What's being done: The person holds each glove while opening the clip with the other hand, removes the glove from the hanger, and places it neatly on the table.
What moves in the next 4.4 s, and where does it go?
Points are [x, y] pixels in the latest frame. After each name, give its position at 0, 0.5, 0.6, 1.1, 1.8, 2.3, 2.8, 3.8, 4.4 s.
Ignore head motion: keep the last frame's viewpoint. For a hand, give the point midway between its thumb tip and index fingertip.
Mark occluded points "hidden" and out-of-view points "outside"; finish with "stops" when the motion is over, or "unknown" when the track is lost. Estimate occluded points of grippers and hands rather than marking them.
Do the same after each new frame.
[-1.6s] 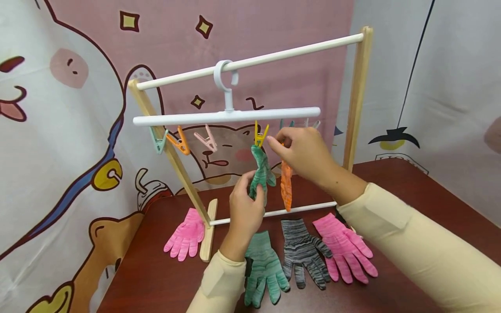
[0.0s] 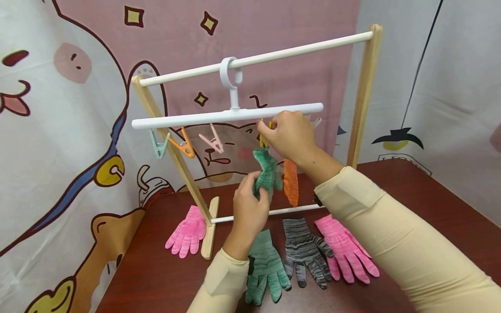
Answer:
green knit glove: [267, 174] [272, 180] [270, 181] [268, 180] [270, 180] [279, 187] [257, 210] [210, 268] [207, 286]
yellow clip: [265, 136] [258, 131] [258, 123] stops
left hand: [269, 179] [268, 179] [267, 180] [265, 178] [264, 179] [268, 182] [241, 198] [202, 252] [198, 272]
right hand: [275, 131] [272, 133] [273, 132] [340, 150] [361, 163] [355, 171] stops

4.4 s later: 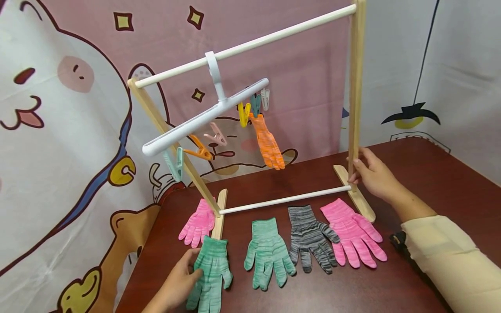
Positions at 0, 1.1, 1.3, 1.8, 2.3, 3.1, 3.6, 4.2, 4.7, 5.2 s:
green knit glove: [211, 274] [212, 275] [212, 275] [224, 277] stops
teal clip: [256, 105] [256, 105] [256, 105] [256, 105] [256, 105] [256, 105] [256, 105] [256, 105] [256, 105] [280, 105]
left hand: [208, 261] [213, 271] [213, 270] [218, 246] [241, 225] [257, 183] [269, 143] [275, 116] [276, 105] [286, 102]

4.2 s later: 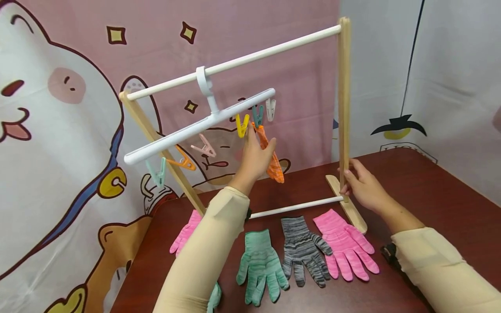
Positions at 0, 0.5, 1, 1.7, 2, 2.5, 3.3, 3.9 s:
orange knit glove: [272, 162] [272, 162] [272, 162] [272, 162] [272, 162] [299, 169] [300, 177] [305, 187]
teal clip: [258, 116] [258, 116] [268, 120] [274, 125] [275, 124] [275, 123] [273, 125] [270, 121]
left hand: [266, 128] [267, 117] [277, 115] [290, 119] [292, 118] [294, 118] [293, 119] [262, 150]
right hand: [349, 166] [350, 165] [351, 165] [357, 157] [337, 162] [291, 136] [292, 147] [303, 155]

